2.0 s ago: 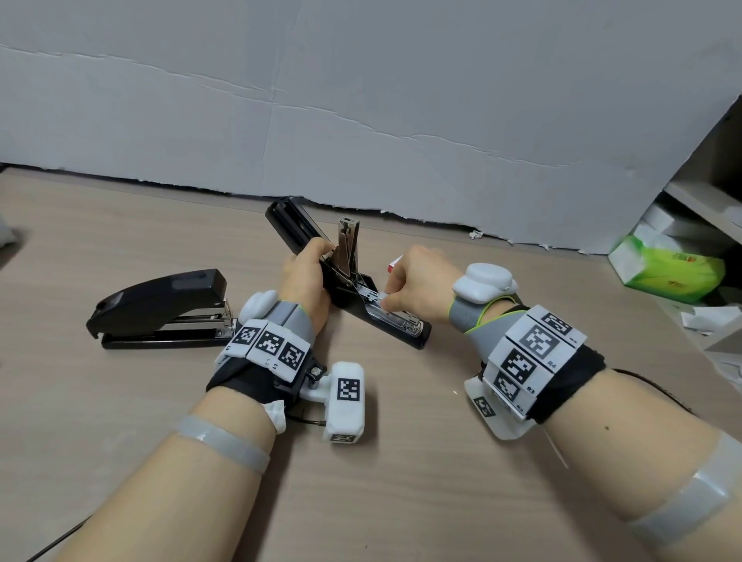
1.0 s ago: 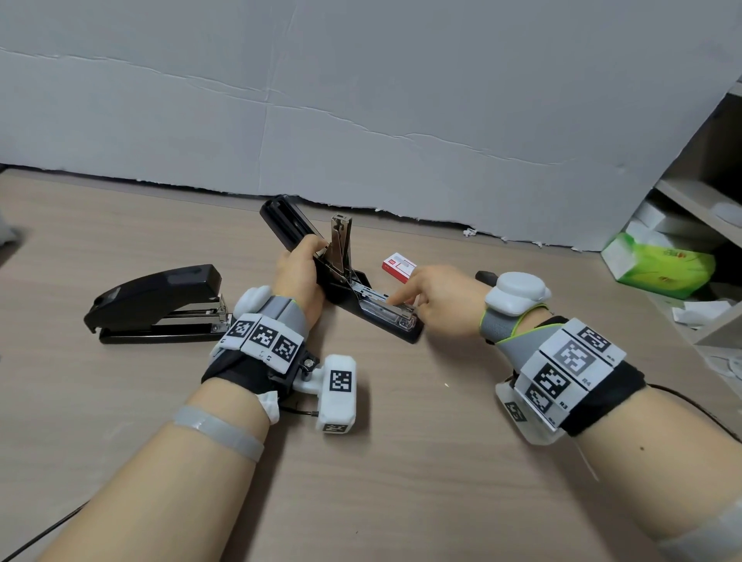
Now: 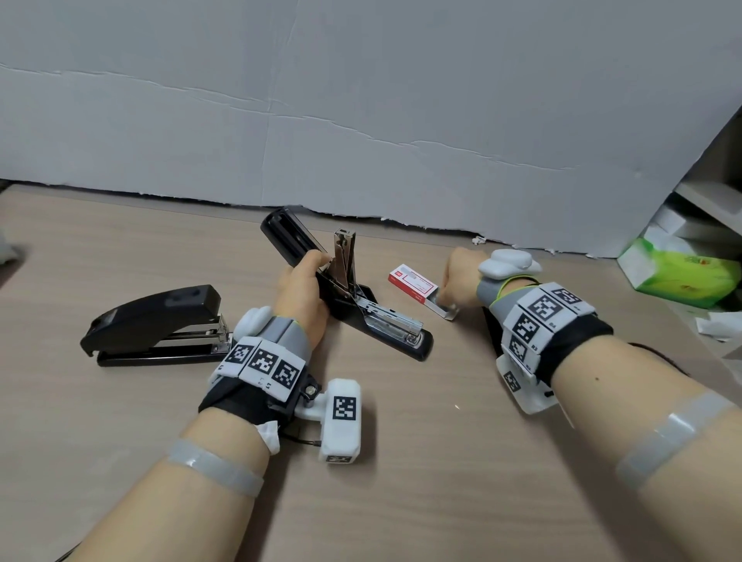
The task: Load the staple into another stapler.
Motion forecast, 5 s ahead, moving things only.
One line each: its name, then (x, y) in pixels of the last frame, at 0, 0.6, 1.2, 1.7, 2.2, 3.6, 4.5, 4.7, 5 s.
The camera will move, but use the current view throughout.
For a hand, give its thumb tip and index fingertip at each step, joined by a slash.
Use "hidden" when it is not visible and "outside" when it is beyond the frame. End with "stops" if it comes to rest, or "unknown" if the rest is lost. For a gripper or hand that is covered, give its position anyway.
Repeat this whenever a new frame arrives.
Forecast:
grey-topped stapler: (350, 300) (349, 301) (349, 304) (349, 302) (349, 304) (342, 306) (347, 311) (359, 310) (384, 314)
strip of staples: (442, 304) (428, 292) (413, 278) (401, 281) (375, 303) (370, 307) (380, 311) stops
left hand: (337, 259)/(328, 264) (334, 261)/(330, 265) (336, 259)/(329, 263) (335, 261)/(331, 264) (336, 259)/(333, 263) (332, 261)/(326, 264) (332, 250)/(328, 258) (283, 205)/(317, 226) (359, 202)/(371, 225)
right hand: (438, 306)/(450, 299) (457, 293)/(468, 288) (425, 283)/(412, 279) (407, 276)/(398, 280) (382, 307)/(374, 301) (386, 313)/(372, 309) (410, 348)/(406, 320) (413, 358)/(428, 322) (416, 355)/(432, 341)

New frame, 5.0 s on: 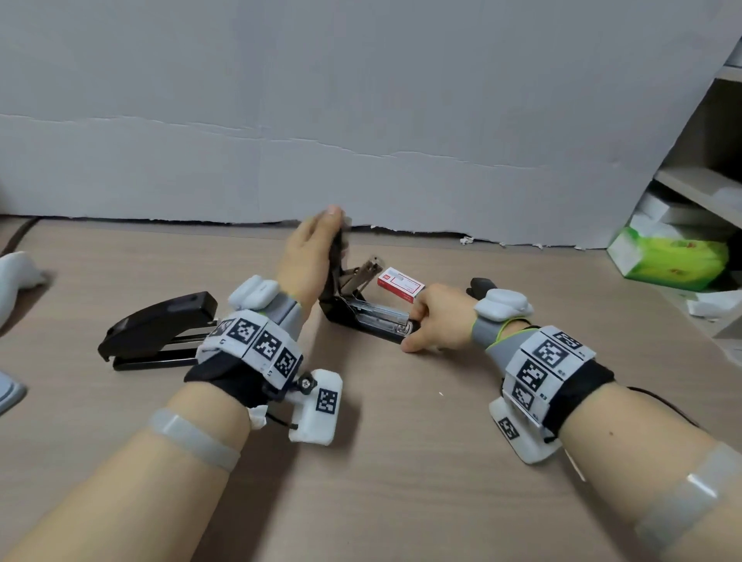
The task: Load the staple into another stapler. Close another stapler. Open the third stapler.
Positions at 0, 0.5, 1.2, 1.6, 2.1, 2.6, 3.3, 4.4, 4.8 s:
grey-topped stapler: (354, 304) (401, 311) (410, 322) (463, 341) (507, 337) (521, 307) stops
large black stapler: (161, 330) (161, 330) (161, 330) (161, 330) (161, 330) (161, 330) (190, 332) (333, 315) (330, 315)
left hand: (338, 210)/(350, 230) (425, 310)/(417, 291) (418, 287)/(397, 281) (440, 299)/(419, 325) (505, 307)/(491, 321) (414, 264)/(419, 266) (223, 331)/(214, 321) (286, 284)/(294, 286) (284, 311)/(299, 311)
right hand: (402, 349)/(419, 335) (405, 348)/(426, 332) (420, 367)/(438, 361) (488, 389)/(508, 395) (525, 312)/(525, 330) (463, 271)/(458, 284) (340, 325)/(341, 330) (361, 295)/(363, 280) (359, 300)/(361, 285)

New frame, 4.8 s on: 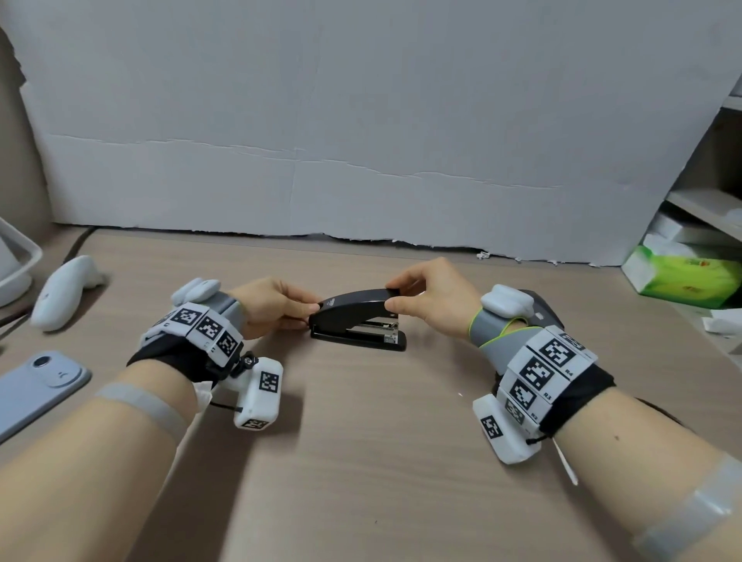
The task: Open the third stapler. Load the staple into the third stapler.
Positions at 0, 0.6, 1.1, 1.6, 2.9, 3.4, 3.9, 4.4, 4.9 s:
large black stapler: (357, 317) (359, 319) (358, 318) (366, 317) (330, 282) (325, 278) stops
red and white staple box: (441, 288) (441, 288) (441, 288) (441, 288) (414, 301) (433, 334) (426, 347) stops
left hand: (315, 313)/(329, 313) (314, 314)/(327, 313) (325, 297)/(337, 293) (376, 325)/(389, 304) (338, 279)/(349, 251) (424, 327)/(443, 309) (413, 353)/(417, 330) (405, 358)/(411, 332) (405, 353)/(413, 332)
right hand: (385, 303)/(386, 290) (388, 302)/(389, 289) (388, 322)/(394, 290) (402, 338)/(403, 330) (396, 320)/(431, 307) (449, 359)/(447, 341) (451, 362)/(441, 338) (448, 363)/(436, 338) (450, 355)/(437, 333)

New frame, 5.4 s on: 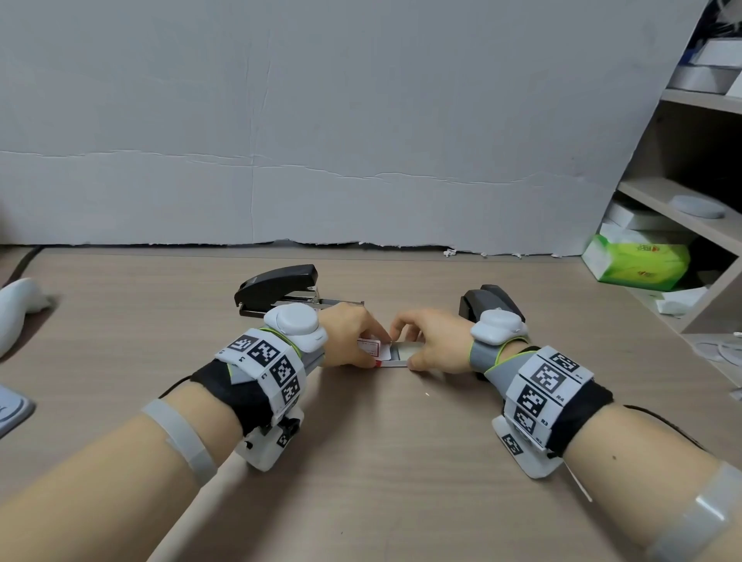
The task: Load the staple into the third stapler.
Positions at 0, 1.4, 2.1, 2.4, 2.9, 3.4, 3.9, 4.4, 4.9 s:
large black stapler: (278, 289) (278, 289) (278, 289) (278, 289) (278, 289) (278, 289) (251, 282) (244, 277) (250, 282)
short strip of staples: hidden hidden (382, 300) (357, 279) (328, 273) (326, 284) (315, 291) stops
left hand: (377, 359)/(393, 340) (385, 365)/(384, 352) (398, 312)/(385, 310) (365, 284)/(370, 294) (344, 277)/(346, 284) (301, 250)/(293, 242) (297, 282)/(298, 279) stops
right hand: (411, 361)/(394, 341) (397, 351)/(411, 348) (391, 302)/(397, 310) (370, 280)/(372, 286) (347, 278)/(347, 273) (352, 288)/(344, 285) (335, 300)/(338, 300) stops

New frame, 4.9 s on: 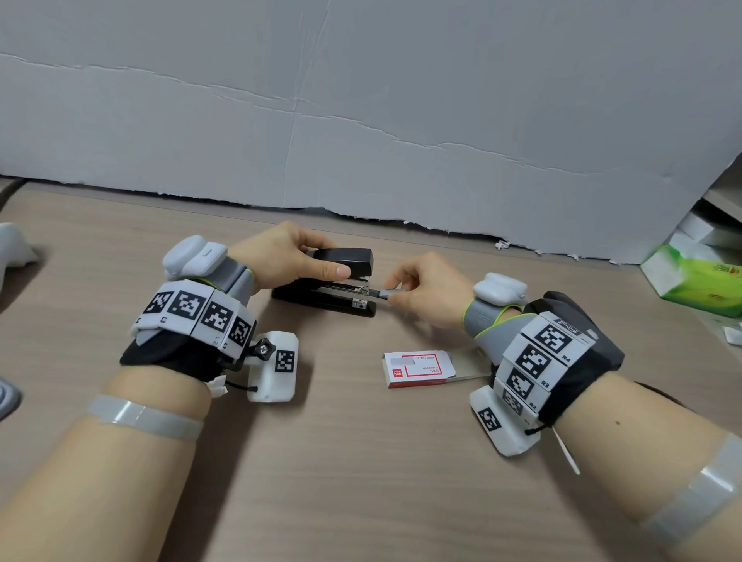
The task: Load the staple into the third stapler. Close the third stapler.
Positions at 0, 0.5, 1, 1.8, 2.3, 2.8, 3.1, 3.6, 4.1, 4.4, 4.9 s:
large black stapler: (329, 280) (329, 280) (329, 280) (328, 279) (329, 280) (326, 280) (325, 280) (327, 281) (341, 279) (373, 289) (410, 306)
left hand: (350, 269)/(347, 266) (349, 268)/(347, 265) (351, 269)/(346, 265) (348, 268)/(345, 266) (350, 268)/(344, 266) (351, 268)/(345, 265) (350, 269)/(345, 267) (350, 275)/(347, 266) (306, 254)/(297, 246) (373, 239)/(368, 262) (429, 272)/(412, 274)
right hand: (388, 295)/(385, 293) (389, 296)/(386, 293) (391, 298)/(388, 294) (408, 303)/(417, 300) (406, 295)/(396, 303) (391, 296)/(372, 303) (383, 298)/(369, 302) (383, 280)/(377, 287) (354, 266)/(370, 273) (367, 268)/(388, 280) (553, 297)/(586, 302)

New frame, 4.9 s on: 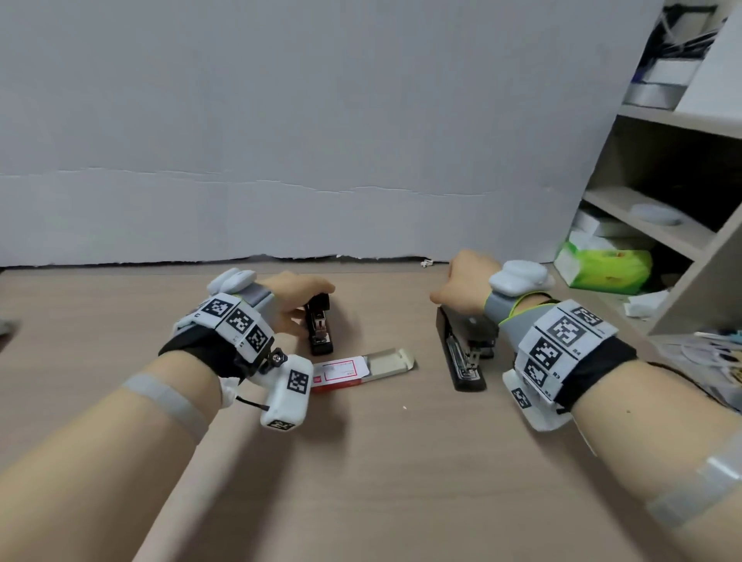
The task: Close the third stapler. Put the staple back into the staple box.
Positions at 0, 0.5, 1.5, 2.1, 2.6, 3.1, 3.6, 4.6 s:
grey-topped stapler: (463, 345) (461, 343) (353, 288) (352, 287) (345, 271) stops
large black stapler: (318, 321) (333, 321) (326, 284) (326, 286) (322, 270) stops
small black stapler: (486, 345) (486, 345) hidden hidden hidden hidden (473, 323) (373, 285)
red and white staple box: (357, 370) (357, 370) (357, 370) (357, 370) (357, 370) (357, 370) (357, 370) (333, 366)
left hand: (336, 292)/(326, 296) (349, 291)/(334, 303) (339, 259)/(343, 272) (334, 264)/(338, 279) (329, 250)/(333, 268) (317, 249)/(316, 273) (295, 303)/(289, 300) (343, 364)/(348, 340)
right hand: (439, 296)/(459, 296) (448, 313)/(472, 316) (340, 260)/(362, 273) (346, 268)/(352, 283) (344, 258)/(345, 270) (372, 250)/(383, 267) (472, 312)/(483, 320) (365, 270)/(375, 282)

